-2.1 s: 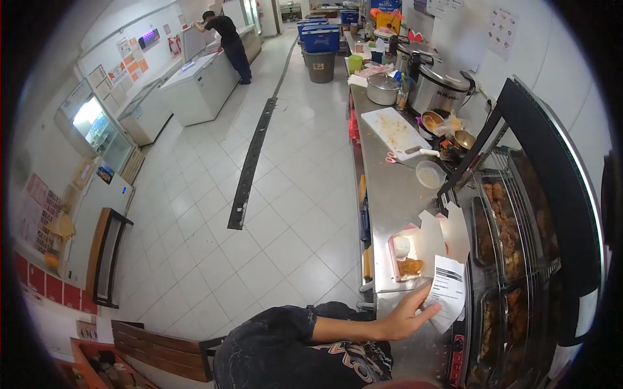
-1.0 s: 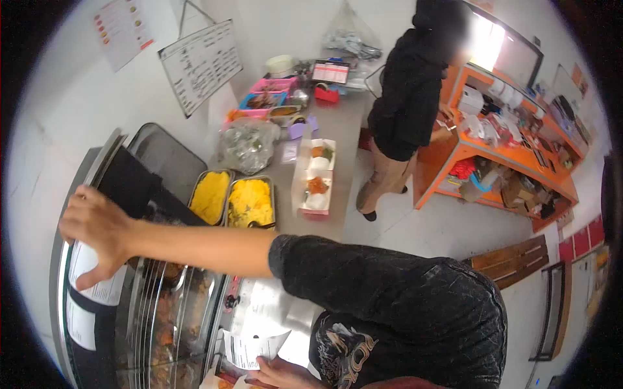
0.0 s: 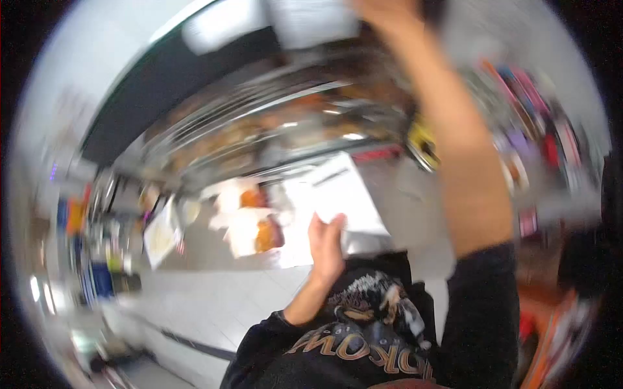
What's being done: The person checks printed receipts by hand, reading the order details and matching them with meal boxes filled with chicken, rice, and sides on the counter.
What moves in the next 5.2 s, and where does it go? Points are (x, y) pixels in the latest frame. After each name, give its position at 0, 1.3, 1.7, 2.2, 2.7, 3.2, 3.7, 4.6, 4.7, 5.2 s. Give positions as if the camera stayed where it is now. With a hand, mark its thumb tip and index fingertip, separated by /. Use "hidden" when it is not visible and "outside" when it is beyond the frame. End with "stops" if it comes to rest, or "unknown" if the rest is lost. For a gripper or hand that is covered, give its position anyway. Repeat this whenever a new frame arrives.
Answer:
printed paper order receipt: (346, 199) (197, 262) (145, 256) (149, 249) (156, 247) (170, 244) (175, 243) (181, 242) stops
left hand: (339, 214)/(336, 201) (205, 276)/(192, 259) (147, 270)/(134, 249) (150, 261)/(138, 242) (157, 257)/(146, 238) (163, 251)/(156, 229) (166, 248)/(159, 227) (170, 245)/(164, 226) stops

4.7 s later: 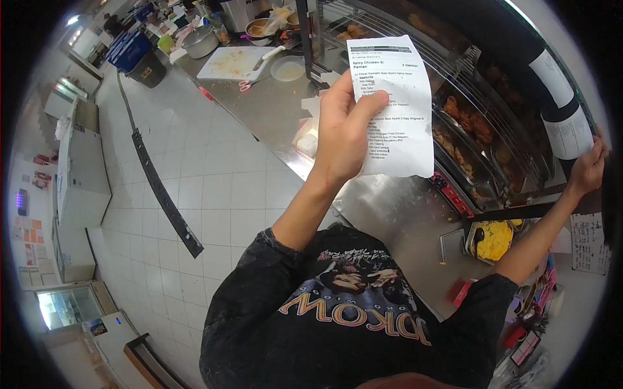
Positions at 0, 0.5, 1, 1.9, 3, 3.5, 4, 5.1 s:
printed paper order receipt: (392, 107) (393, 106) (393, 105) (406, 110) (411, 141) (418, 122) (417, 134) (425, 130)
left hand: (383, 94)/(391, 76) (384, 93)/(392, 73) (384, 91)/(389, 72) (398, 99)/(402, 77) (399, 125)/(404, 101) (403, 141)/(402, 93) (401, 143)/(394, 87) (409, 143)/(404, 88)

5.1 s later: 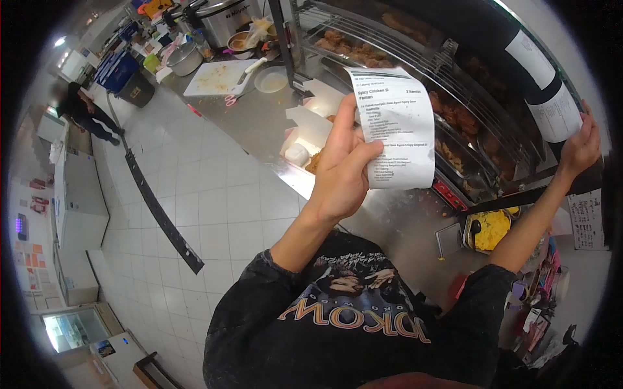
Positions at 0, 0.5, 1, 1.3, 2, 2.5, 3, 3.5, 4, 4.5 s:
printed paper order receipt: (397, 129) (395, 141) (376, 142) (356, 209) (269, 192) hidden hidden hidden hidden hidden
meal box with rice and golden crispy chicken: (306, 156) (306, 156) (306, 156) (306, 156) (303, 154) (341, 178) (349, 187) (348, 191) (361, 198) (352, 169)
left hand: (382, 145)/(374, 90) (380, 150)/(347, 80) (358, 166)/(371, 107) (339, 226)/(357, 191) (269, 196)/(253, 182) (312, 162)/(310, 164) (326, 180)/(325, 184) (325, 175)/(322, 182) (330, 189)/(329, 192) (341, 172)/(337, 171)
right hand: (587, 119)/(582, 107) (594, 135)/(591, 113) (513, 173)/(504, 152) (356, 186)/(355, 180) (331, 156)/(349, 152) (369, 198)/(383, 188) (376, 205)/(386, 203) (378, 206)/(388, 198) (382, 205)/(390, 193) (402, 202)/(411, 192)

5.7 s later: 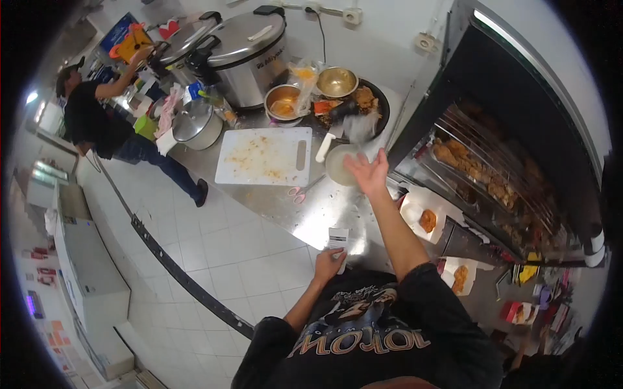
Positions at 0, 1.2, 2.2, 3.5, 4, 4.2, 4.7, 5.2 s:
printed paper order receipt: (338, 243) hidden hidden hidden (454, 305) (485, 294) (500, 305) (518, 306)
meal box with rice and golden crispy chicken: (457, 276) (485, 290) (492, 266) stops
meal box with rice and red spicy chicken: (423, 217) (425, 256) (434, 294) (444, 296) (464, 311) (468, 304) (491, 285) (495, 298)
left hand: (345, 255)/(341, 249) (405, 261)/(399, 262) (420, 293)/(413, 297) (431, 298)/(428, 300) (449, 311)/(451, 298) (479, 303)/(487, 282) (493, 319)/(503, 298) (514, 317)/(521, 300)
right hand: (373, 151)/(360, 148) (499, 298)/(501, 293) (457, 282)/(455, 277) (468, 298)/(474, 285) (482, 309)/(481, 304) (485, 305)/(484, 301) (501, 293)/(498, 293) (553, 275)/(551, 274)

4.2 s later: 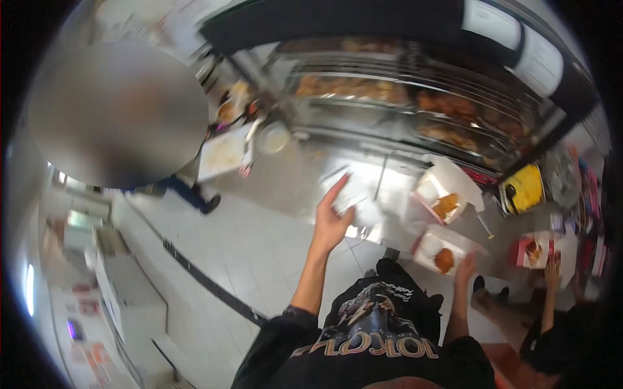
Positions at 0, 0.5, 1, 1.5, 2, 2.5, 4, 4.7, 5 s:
printed paper order receipt: (352, 197) (378, 207) (472, 225) (473, 206) (452, 222) (461, 224) (479, 213) (479, 219) (483, 215)
meal box with rice and red spicy chicken: (440, 254) (472, 226) (474, 234) stops
black serving scoop: (509, 194) (509, 194) (509, 194) (509, 194) (509, 194) (509, 194) (511, 181) (491, 182) (500, 171)
left hand: (348, 211)/(341, 179) (376, 233)/(376, 194) (468, 243)/(472, 214) (479, 227)/(472, 202) (453, 241)/(453, 213) (460, 245)/(464, 213) (488, 205)/(485, 199) (487, 209)/(484, 202) (488, 204)/(485, 190)
right hand: (467, 252)/(467, 248) (492, 235)/(492, 236) (553, 183)/(552, 183) (556, 179)/(559, 179) (515, 251)/(509, 250) (521, 217)/(520, 219) (514, 185)/(516, 181) (495, 186)/(495, 181) (500, 178)/(501, 174)

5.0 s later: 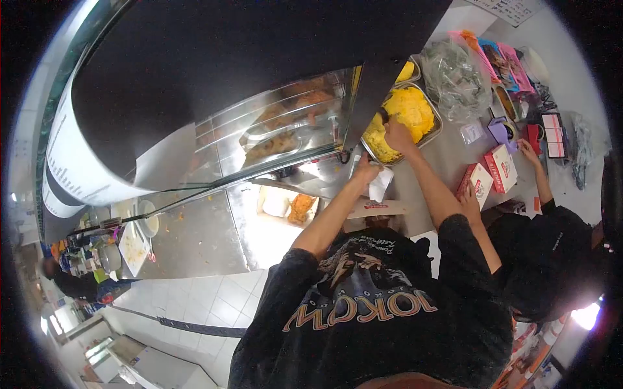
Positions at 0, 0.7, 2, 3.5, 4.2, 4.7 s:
printed paper order receipt: (379, 182) (383, 178) (382, 180) (310, 269) (308, 271) (320, 254)
black serving scoop: (384, 116) (389, 152) (385, 147) (384, 212) (380, 215) (415, 165)
left hand: (379, 169)/(371, 151) (386, 166)/(383, 152) (386, 170)/(374, 148) (309, 262)/(313, 251) (306, 265)/(309, 253) (319, 258)/(315, 237)
right hand: (384, 129)/(385, 121) (396, 158)/(396, 148) (393, 156)/(392, 144) (386, 237)/(393, 221) (391, 240)/(389, 222) (413, 199)/(421, 183)

